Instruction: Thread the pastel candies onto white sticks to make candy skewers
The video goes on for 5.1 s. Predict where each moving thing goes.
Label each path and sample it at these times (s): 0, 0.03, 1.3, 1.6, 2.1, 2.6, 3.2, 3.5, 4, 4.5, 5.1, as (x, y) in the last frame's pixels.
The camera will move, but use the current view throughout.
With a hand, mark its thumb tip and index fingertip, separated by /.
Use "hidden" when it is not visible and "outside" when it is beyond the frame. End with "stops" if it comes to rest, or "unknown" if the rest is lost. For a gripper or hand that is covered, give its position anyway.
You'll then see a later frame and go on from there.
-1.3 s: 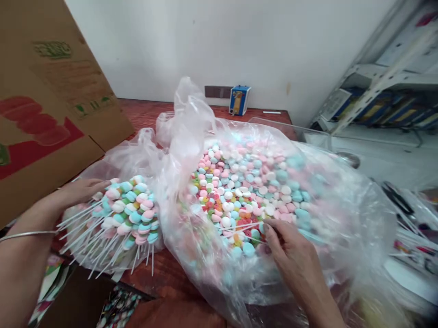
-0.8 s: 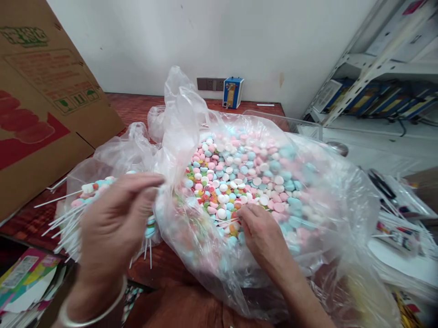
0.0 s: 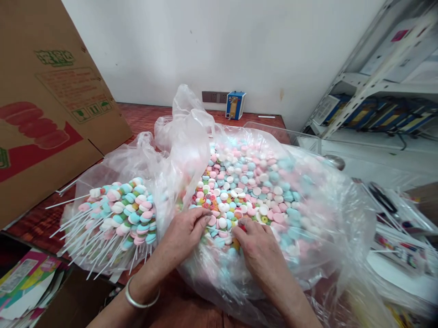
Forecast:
white stick: hidden hidden (279, 208) (264, 205) (259, 209) (273, 217) (250, 206) (246, 212) (244, 217) (242, 220) (237, 211)
left hand: (208, 217)/(214, 218) (208, 218)/(213, 219) (234, 210)/(248, 207) (238, 192)/(240, 196) (247, 213)/(246, 213) (239, 201)/(239, 198) (252, 207)/(252, 207) (238, 198)/(238, 191) (239, 205)/(240, 192) (240, 212)/(245, 203) (196, 198)/(203, 195)
right hand: (242, 233)/(234, 233) (242, 233)/(235, 234) (278, 214)/(273, 205) (264, 212)/(259, 211) (260, 214)/(259, 216) (257, 211)/(257, 213) (249, 216)/(247, 205) (261, 233)/(251, 217) (255, 237)/(247, 226) (249, 236)/(242, 229) (245, 217)/(241, 218)

